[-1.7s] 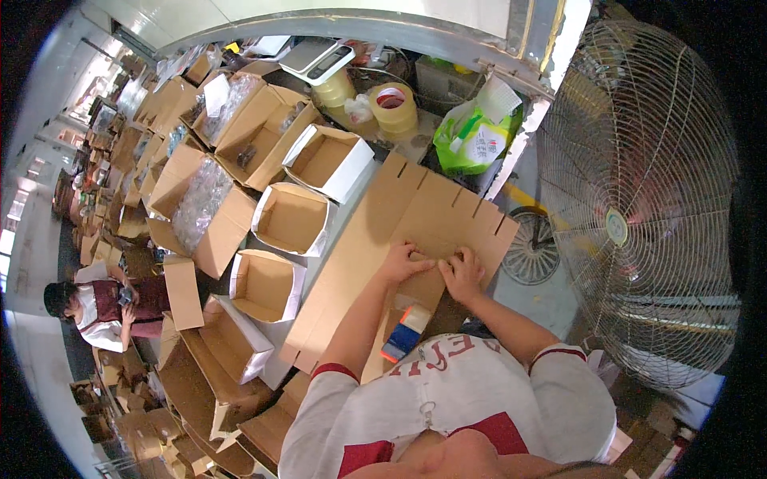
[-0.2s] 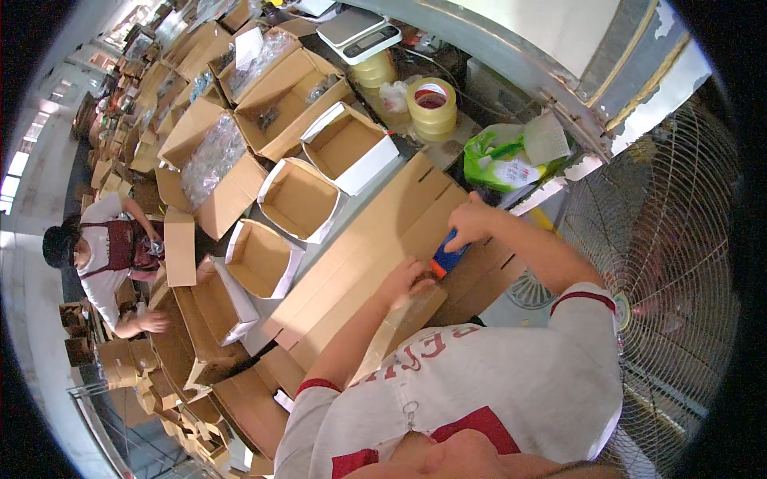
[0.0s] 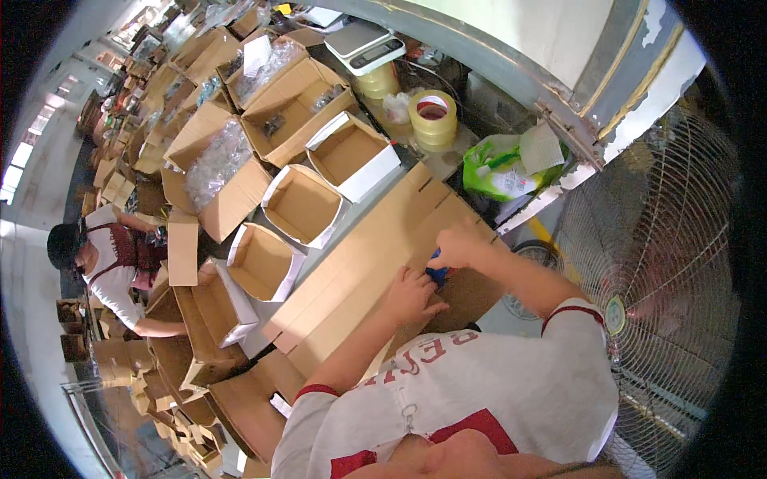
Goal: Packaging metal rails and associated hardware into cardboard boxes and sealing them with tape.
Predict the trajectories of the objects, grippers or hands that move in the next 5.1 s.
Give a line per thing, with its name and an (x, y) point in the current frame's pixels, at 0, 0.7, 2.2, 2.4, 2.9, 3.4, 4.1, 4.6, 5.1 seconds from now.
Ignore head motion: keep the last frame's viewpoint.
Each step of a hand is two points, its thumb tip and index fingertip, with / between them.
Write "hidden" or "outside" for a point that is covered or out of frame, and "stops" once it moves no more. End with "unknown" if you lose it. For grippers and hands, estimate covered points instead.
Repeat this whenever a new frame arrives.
long narrow cardboard box: (395, 340) (364, 359) outside outside outside outside outside outside hidden
orange and blue tape dispenser: (439, 268) (447, 159) hidden hidden hidden hidden hidden (462, 236) (462, 236)
left hand: (444, 306)/(432, 290) (416, 347)/(401, 313) outside outside (532, 475)/(553, 473) (535, 475)/(553, 477) (491, 476)/outside (372, 443)/(364, 441) (374, 427)/(377, 426)
right hand: (435, 263)/(452, 243) (452, 193)/(458, 176) (391, 443)/(386, 441) (409, 455)/(403, 453) (417, 470)/(411, 470) (420, 464)/(412, 464) (429, 449)/(421, 447) (448, 382)/(442, 373) (467, 372)/(466, 360)

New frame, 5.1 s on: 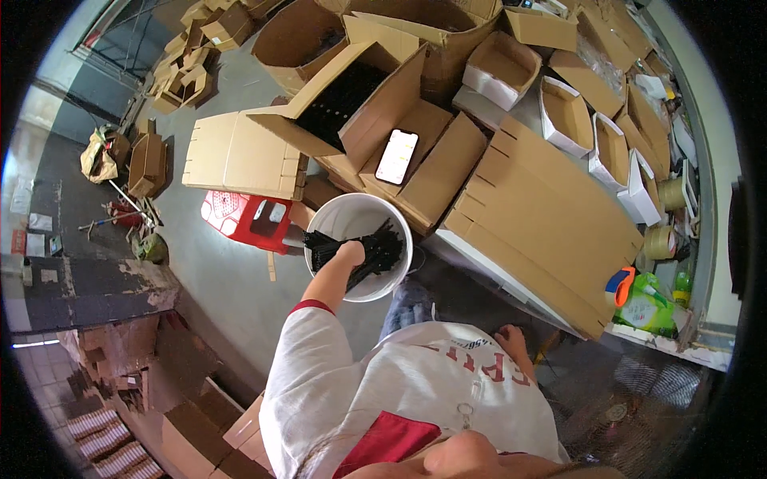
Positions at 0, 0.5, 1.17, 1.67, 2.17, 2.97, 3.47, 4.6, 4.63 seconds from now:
bunch of thin black metal rods: (366, 249) (352, 256) (508, 184) (551, 203) (541, 224) (542, 219) (552, 220) (537, 204) (538, 203)
bunch of black metal rails: hidden hidden hidden hidden (333, 123) (489, 171) (535, 212) (529, 202) (530, 201)
open cardboard carton of black rails: (345, 102) (345, 102) (345, 102) (360, 106) (367, 92) stops
left hand: (358, 261)/(359, 263) (347, 281)/(348, 289) (488, 265)/(479, 237) (382, 143)/(372, 148) (352, 134)/(343, 124) (496, 158)/(503, 144) (522, 195)/(530, 172) (506, 180)/(508, 155) (507, 180)/(508, 155)
right hand: (494, 336)/(501, 330) (458, 289)/(462, 280) (508, 198)/(502, 197) (555, 209)/(556, 199) (533, 231)/(543, 211) (577, 244)/(598, 236) (578, 242)/(599, 237) (573, 235)/(593, 231) (574, 235)/(594, 231)

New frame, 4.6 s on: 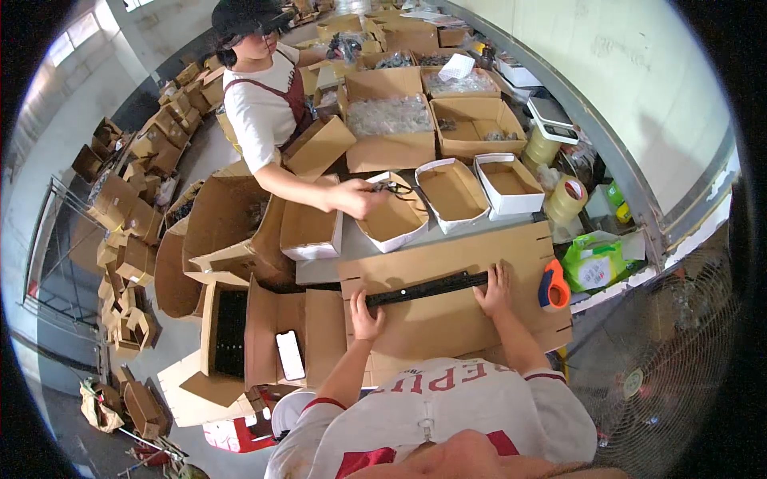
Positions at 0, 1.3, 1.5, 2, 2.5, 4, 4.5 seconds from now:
clear bag of black casters: hidden (431, 260) (433, 256) (479, 263) (486, 294) (513, 283) (520, 278)
clear bag of black casters: hidden (401, 260) (401, 267) (401, 271) (433, 272) (486, 290) (486, 290)
left hand: (378, 307)/(362, 290) (395, 287)/(394, 266) (390, 284)/(390, 268) (406, 258)/(385, 256) (438, 272)/(427, 273) (433, 295)/(430, 274) (396, 290)/(394, 279)
right hand: (474, 288)/(490, 266) (443, 250)/(442, 249) (440, 252)/(449, 240) (483, 255)/(479, 249) (478, 269)/(478, 260) (521, 278)/(526, 257) (481, 273)/(491, 258)

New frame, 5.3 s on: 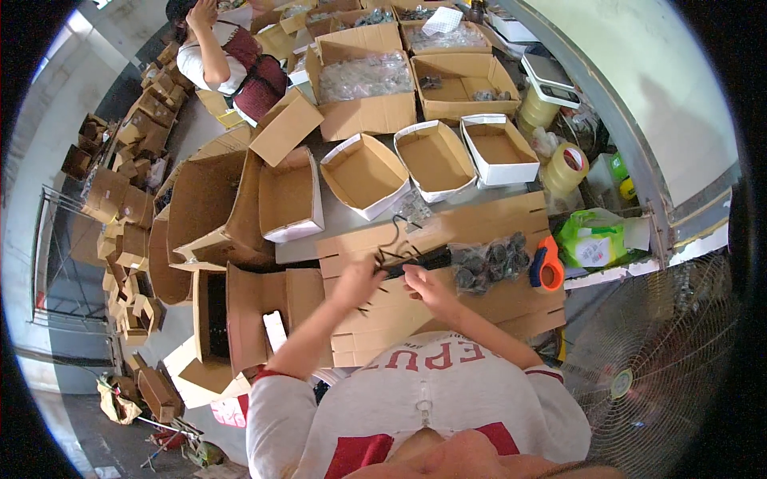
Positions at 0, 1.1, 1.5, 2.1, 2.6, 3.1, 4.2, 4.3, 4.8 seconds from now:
bent black wire hook: (386, 254) (395, 283) (395, 314) (394, 303) (378, 295) (373, 283) (472, 250) (474, 253) (499, 251)
bent black wire hook: (391, 256) (406, 316) (430, 312) (448, 307) (415, 312) (421, 308) (478, 248) (480, 254) (503, 250)
left hand: (384, 274)/(375, 267) (415, 300)/(411, 299) (413, 305)/(410, 312) (415, 304)/(413, 307) (413, 288)/(410, 293) (398, 297)/(399, 295) (412, 336)/(422, 310) (408, 335)/(422, 309) (397, 338)/(419, 307)
right hand: (405, 280)/(401, 275) (432, 293)/(424, 295) (441, 287)/(434, 295) (461, 279)/(455, 284) (422, 306)/(415, 298) (427, 307)/(423, 310) (497, 263)/(488, 249) (500, 259)/(489, 247) (500, 261)/(488, 255)

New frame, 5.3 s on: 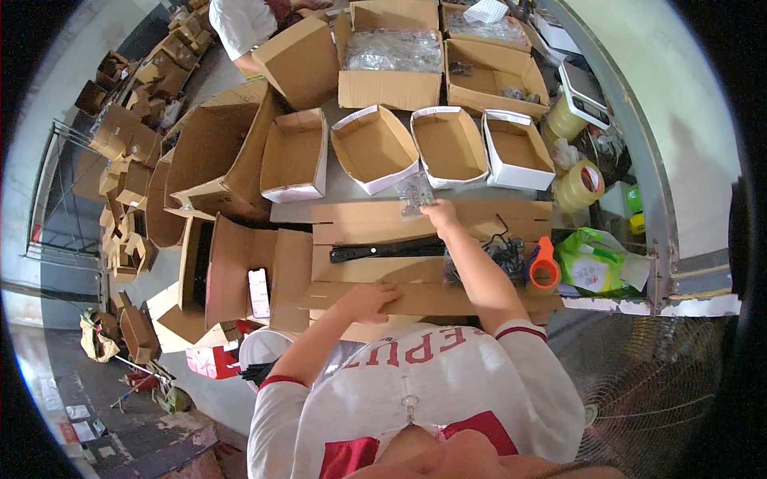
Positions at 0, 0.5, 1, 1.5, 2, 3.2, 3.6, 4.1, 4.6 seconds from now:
flat slotted cardboard box blank: (429, 266) (427, 268) (430, 256) (425, 259) (422, 262) (426, 260) (428, 257) (433, 249) (433, 239)
clear bag of silver hardware: (415, 195) (460, 222) (542, 235) (586, 180) (471, 270) (465, 269) (462, 271) (468, 273) (458, 260)
left hand: (383, 318)/(397, 291) (381, 320)/(385, 296) (383, 323)/(381, 280) (382, 324)/(382, 284) (379, 319)/(381, 281) (384, 320)/(385, 281) (387, 320)/(387, 282) (394, 314)/(391, 277) (390, 307)/(394, 279)
right hand: (422, 207)/(427, 211) (487, 220)/(490, 216) (561, 238)/(562, 232) (585, 195)/(589, 188) (497, 255)/(496, 249) (473, 281)/(475, 242) (480, 286)/(484, 255) (490, 279)/(498, 263) (484, 264)/(493, 258)

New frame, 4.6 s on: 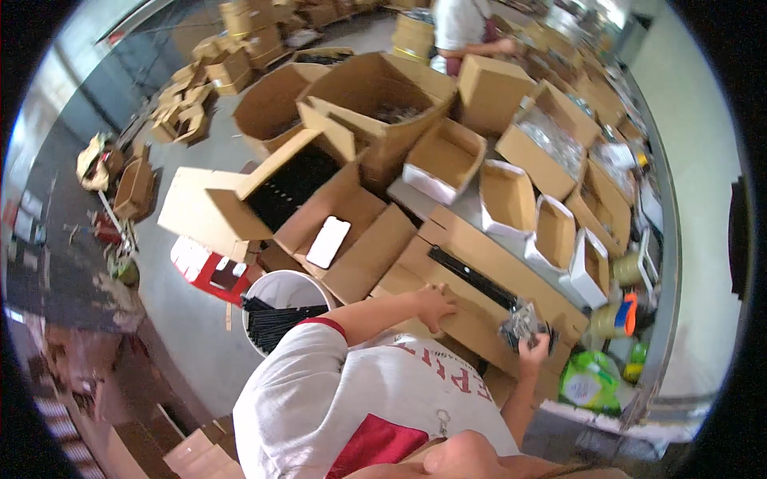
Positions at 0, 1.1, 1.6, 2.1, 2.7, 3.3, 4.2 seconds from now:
clear bag of silver hardware: (523, 323) (488, 305) (486, 301) (480, 292) (500, 312) (536, 316) (518, 315)
left hand: (436, 330)/(451, 310) (437, 317)/(436, 300) (431, 310)/(442, 294) (433, 310)/(439, 291) (428, 304)/(433, 299) (428, 297)/(443, 280) (422, 301)/(433, 283)
right hand: (524, 340)/(533, 339) (481, 318)/(493, 314) (484, 314)/(494, 311) (482, 307)/(495, 302) (499, 326)/(513, 320) (536, 324)/(548, 325) (510, 327)/(525, 326)

